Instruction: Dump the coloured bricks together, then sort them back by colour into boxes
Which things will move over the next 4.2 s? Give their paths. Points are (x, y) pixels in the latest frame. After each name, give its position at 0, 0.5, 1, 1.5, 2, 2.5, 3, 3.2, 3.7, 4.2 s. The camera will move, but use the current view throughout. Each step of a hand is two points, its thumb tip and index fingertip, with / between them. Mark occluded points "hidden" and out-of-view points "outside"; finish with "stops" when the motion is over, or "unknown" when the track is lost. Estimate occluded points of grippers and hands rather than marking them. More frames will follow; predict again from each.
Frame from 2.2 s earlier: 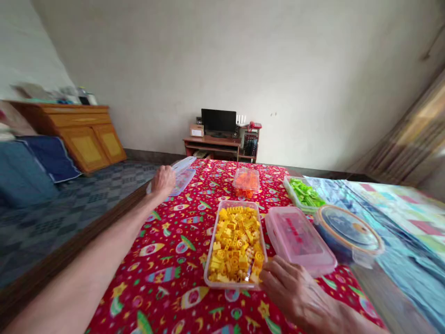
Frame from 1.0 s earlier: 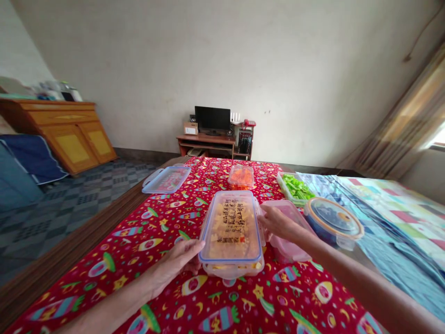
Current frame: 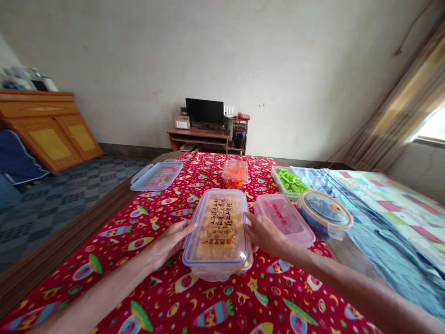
clear box of yellow bricks: (222, 236) (222, 236) (222, 236) (222, 236) (222, 236) (222, 236) (222, 236) (222, 236) (222, 236) (213, 247)
left hand: (200, 225)/(201, 227) (195, 225)/(197, 229) (198, 225)/(198, 220) (196, 223)/(196, 210) (196, 222)/(204, 217) (199, 221)/(207, 219) (196, 219)/(200, 212) (203, 200)/(201, 191) (215, 194)/(218, 191) (202, 211)/(204, 209)
right hand: (245, 227)/(241, 227) (247, 233)/(241, 210) (251, 236)/(245, 237) (248, 237)/(233, 219) (244, 236)/(229, 210) (242, 239)/(234, 212) (247, 234)/(239, 217) (237, 212)/(233, 201) (229, 207)/(229, 202) (241, 225)/(232, 216)

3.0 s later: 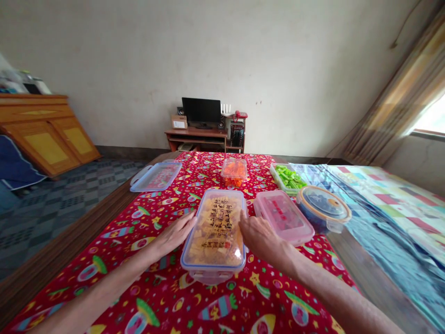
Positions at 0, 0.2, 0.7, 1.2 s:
left hand: (198, 217)/(201, 211) (203, 198)/(201, 190) (215, 192)/(218, 189) (203, 209)/(205, 208)
right hand: (248, 230)/(240, 214) (237, 209)/(233, 199) (229, 205)/(229, 200) (242, 222)/(233, 213)

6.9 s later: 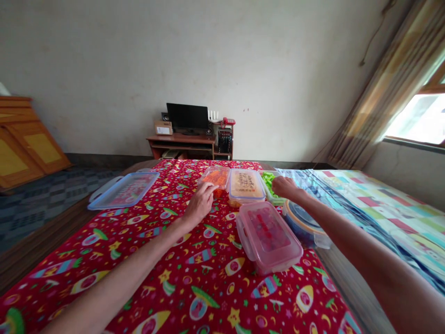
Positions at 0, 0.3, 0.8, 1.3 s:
left hand: (213, 194)/(220, 188) (209, 191)/(212, 187) (215, 188)/(217, 190) (227, 199)/(237, 191)

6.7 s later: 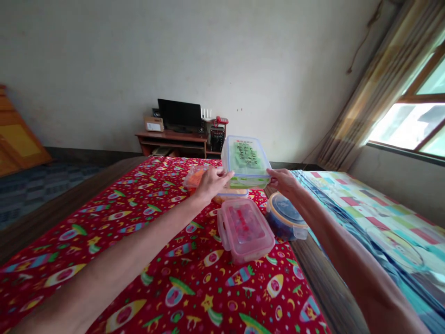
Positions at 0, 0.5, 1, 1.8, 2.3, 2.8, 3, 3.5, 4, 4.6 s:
clear blue-rimmed lid with writing: (246, 156) (182, 218) (165, 265) (167, 268) (165, 275) (166, 273) (169, 275) stops
clear box of green bricks: (247, 173) (174, 242) (149, 291) (143, 300) stops
left hand: (233, 174)/(226, 184) (135, 273)/(143, 262) (105, 282)/(125, 281) (124, 271)/(136, 249) (123, 280)/(137, 260) (130, 260)/(140, 255) (137, 261)/(140, 261) (137, 264)/(139, 263) (134, 264)/(140, 264) (135, 261)/(136, 264)
right hand: (262, 168)/(267, 174) (212, 246)/(217, 255) (198, 285)/(199, 286) (199, 268)/(208, 247) (200, 272)/(207, 250) unknown

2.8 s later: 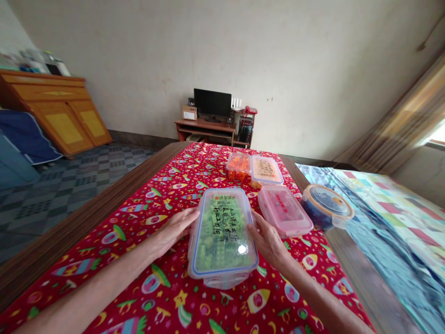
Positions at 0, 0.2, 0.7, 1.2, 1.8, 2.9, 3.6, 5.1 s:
left hand: (202, 214)/(204, 213) (205, 216)/(204, 218) (206, 218)/(204, 219) (205, 217)/(204, 220) (202, 216)/(200, 220) (203, 221)/(194, 231) (216, 203)/(217, 188) (198, 234)/(197, 217)

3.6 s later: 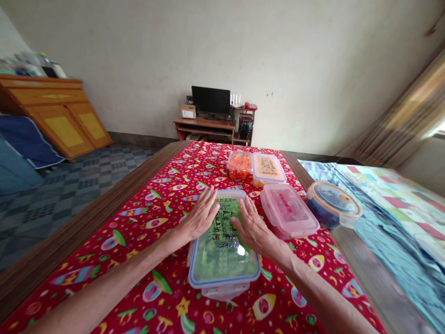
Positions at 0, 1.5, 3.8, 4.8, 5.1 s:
clear blue-rimmed lid with writing: (225, 236) (224, 235) (299, 168) stops
clear box of green bricks: (224, 243) (224, 244) (298, 174) stops
left hand: (217, 205)/(217, 189) (200, 237)/(198, 219) (223, 176)/(220, 171) (249, 199)/(248, 184) (283, 239)/(280, 201)
right hand: (235, 222)/(240, 197) (243, 246)/(240, 227) (300, 167)/(302, 165) (334, 177)/(330, 176) (343, 195)/(338, 197)

